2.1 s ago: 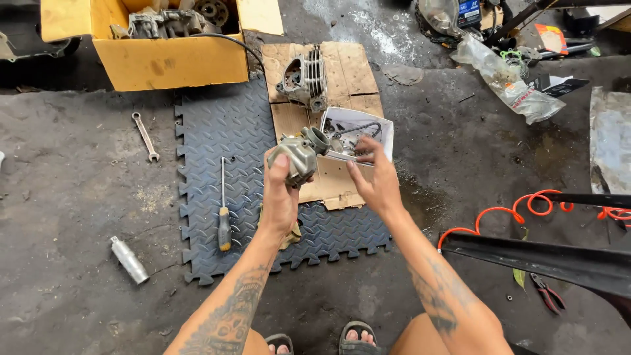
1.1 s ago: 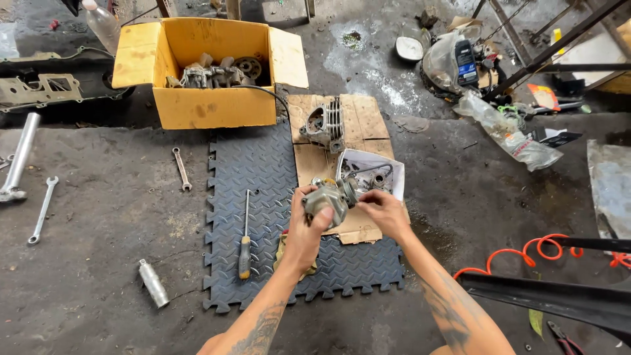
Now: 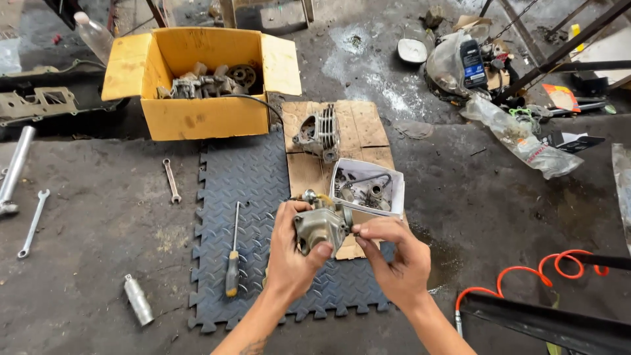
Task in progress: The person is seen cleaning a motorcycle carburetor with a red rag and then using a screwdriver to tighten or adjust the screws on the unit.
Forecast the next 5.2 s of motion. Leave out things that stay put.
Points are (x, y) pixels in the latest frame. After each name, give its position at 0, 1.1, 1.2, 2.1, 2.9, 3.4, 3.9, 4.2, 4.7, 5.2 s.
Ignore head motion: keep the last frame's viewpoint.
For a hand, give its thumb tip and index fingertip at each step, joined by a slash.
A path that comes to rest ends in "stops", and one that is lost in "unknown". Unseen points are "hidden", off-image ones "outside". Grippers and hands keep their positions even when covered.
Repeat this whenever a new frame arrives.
gray metal carburetor: (321, 226) (328, 238) (328, 238) (323, 236) (324, 236) (321, 236) (317, 232) (316, 232) stops
left hand: (325, 245)/(314, 219) (334, 235)/(329, 236) (334, 235)/(330, 237) (330, 218)/(326, 232) (329, 213)/(324, 232) (327, 214)/(321, 235) (316, 208)/(316, 232) (317, 210)/(315, 230) (322, 206)/(313, 232) (322, 208)/(314, 230)
right hand: (361, 237)/(364, 234) (350, 241)/(351, 240) (350, 241)/(350, 240) (348, 236)/(346, 221) (345, 229)/(339, 222) (343, 228)/(336, 220) (336, 228)/(332, 220) (332, 232)/(330, 216) (332, 222)/(330, 218) (336, 217)/(329, 212)

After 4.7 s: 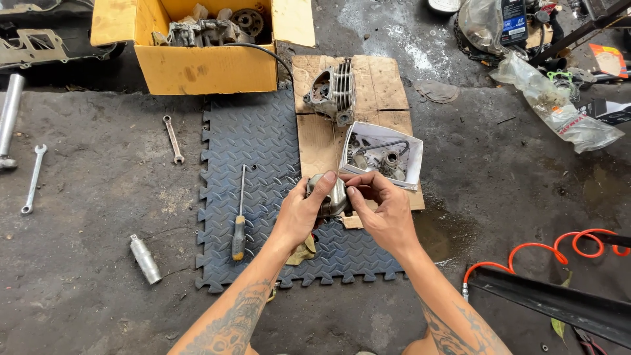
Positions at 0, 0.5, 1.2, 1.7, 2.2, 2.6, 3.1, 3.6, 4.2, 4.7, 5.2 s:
gray metal carburetor: (328, 196) (330, 194) (333, 198) (333, 202) (323, 204) (327, 207) (325, 206) (326, 200) (325, 202) (315, 201) (313, 200)
left hand: (338, 172)/(325, 199) (338, 173)/(327, 197) (344, 178)/(330, 200) (341, 179)/(325, 204) (327, 174)/(320, 201) (328, 174)/(323, 199) (328, 177)/(322, 198) (331, 179)/(318, 199) (338, 185)/(317, 204) (324, 182)/(305, 202) (279, 172)/(319, 190)
right hand: (347, 190)/(345, 185) (352, 185)/(345, 178) (348, 199)/(352, 181) (349, 199)/(349, 193) (341, 198)/(340, 191) (345, 196)/(342, 193) (342, 196)/(343, 194) (345, 193)/(346, 187) (345, 198)/(341, 185) (332, 196)/(334, 192) (324, 221)/(339, 169)

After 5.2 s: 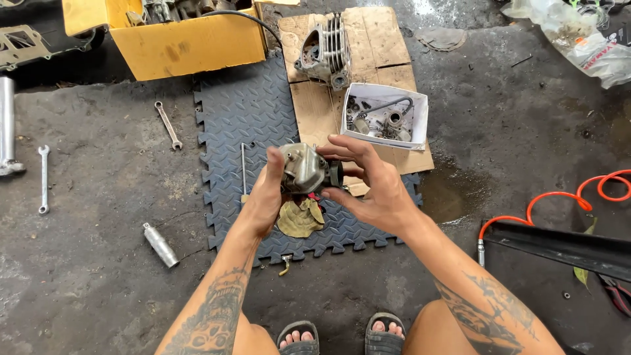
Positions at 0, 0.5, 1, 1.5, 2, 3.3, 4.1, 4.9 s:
gray metal carburetor: (308, 170) (318, 150) (325, 174) (329, 214) (323, 220) (323, 223) (324, 221) (322, 208)
left hand: (266, 144)/(314, 159) (332, 170)/(314, 131) (322, 176)/(336, 160) (338, 205)/(341, 210) (335, 206)/(330, 217) (332, 199)/(327, 217) (344, 200)/(335, 215) (333, 186)/(329, 206)
right hand: (321, 191)/(330, 134) (326, 173)/(348, 139) (361, 164)/(355, 157) (357, 208)/(351, 210) (341, 215)/(346, 213) (339, 219)/(341, 218) (349, 212)/(349, 215) (344, 196)/(337, 198)

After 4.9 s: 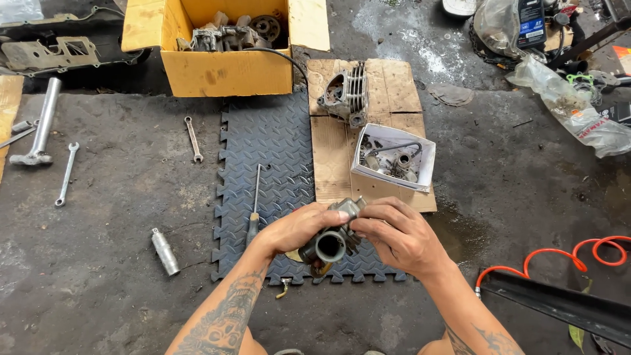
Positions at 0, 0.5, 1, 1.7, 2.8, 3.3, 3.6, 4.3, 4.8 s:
gray metal carburetor: (333, 235) (338, 235) (343, 233) (343, 230) (222, 177) (282, 203) (323, 210) (347, 218) (349, 219)
screwdriver with black and yellow handle: (254, 216) (254, 216) (254, 216) (254, 216) (292, 169) (473, 171) (512, 178) (514, 178) (508, 173)
left hand: (347, 215)/(340, 234) (354, 214)/(345, 230) (356, 212)/(347, 228) (353, 208)/(350, 225) (209, 185)/(218, 153) (284, 217)/(286, 193) (326, 224)/(323, 197) (349, 235)/(342, 200) (349, 240)/(342, 199)
right hand: (359, 225)/(353, 225) (362, 226)/(358, 227) (368, 221)/(361, 225) (365, 222)/(357, 217) (288, 197)/(268, 193) (540, 148)/(504, 107) (601, 164)/(609, 91) (600, 152)/(594, 87) (609, 139)/(600, 84)

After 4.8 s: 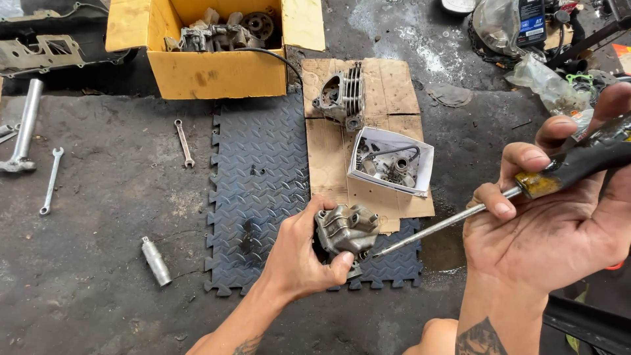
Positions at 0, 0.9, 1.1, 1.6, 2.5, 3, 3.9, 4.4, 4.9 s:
gray metal carburetor: (346, 236) (340, 236) (338, 235) (342, 234) (335, 233) (333, 235) (330, 237) (338, 243) (338, 235)
screwdriver with black and yellow handle: (515, 191) (487, 191) (480, 191) (478, 181) (474, 196) (471, 208) (464, 194) (470, 208) (470, 187)
left hand: (347, 259)/(338, 213) (342, 259)/(330, 221) (342, 258)/(329, 222) (346, 254)/(335, 222) (338, 257)/(326, 222) (334, 259)/(321, 223) (328, 254)/(322, 225) (337, 263)/(329, 227) (335, 248)/(332, 215)
right hand: outside/(618, 99) (565, 141)/(564, 131) (558, 146)/(583, 112) (592, 143)/(576, 85) (606, 154)/(630, 96) (625, 165)/(630, 115) (607, 146)/(614, 107) (622, 148)/(595, 114) (608, 146)/(606, 81)

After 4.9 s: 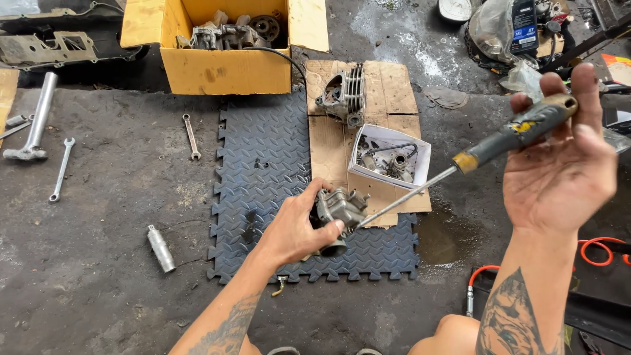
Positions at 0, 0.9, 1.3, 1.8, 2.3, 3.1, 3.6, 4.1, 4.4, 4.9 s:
gray metal carburetor: (340, 215) (331, 192) (328, 214) (343, 225) (330, 225) (311, 211) (323, 212) stops
screwdriver with black and yellow handle: (461, 165) (396, 114) (393, 140) (408, 156) (401, 163) (406, 168) (399, 152) stops
left hand: (338, 225)/(334, 198) (327, 186)/(338, 179) (324, 204)/(337, 200) (340, 218)/(343, 198) (329, 220)/(330, 218) (314, 224)/(302, 203) (328, 227)/(319, 196) stops
right hand: (584, 129)/(583, 72) (442, 51)/(449, 21) (442, 91)/(446, 75) (471, 104)/(462, 81) (458, 101)/(462, 97) (459, 145)/(460, 126) (458, 128)/(465, 105) (458, 129)/(466, 108) (455, 130)/(462, 109) (455, 132)/(460, 109)

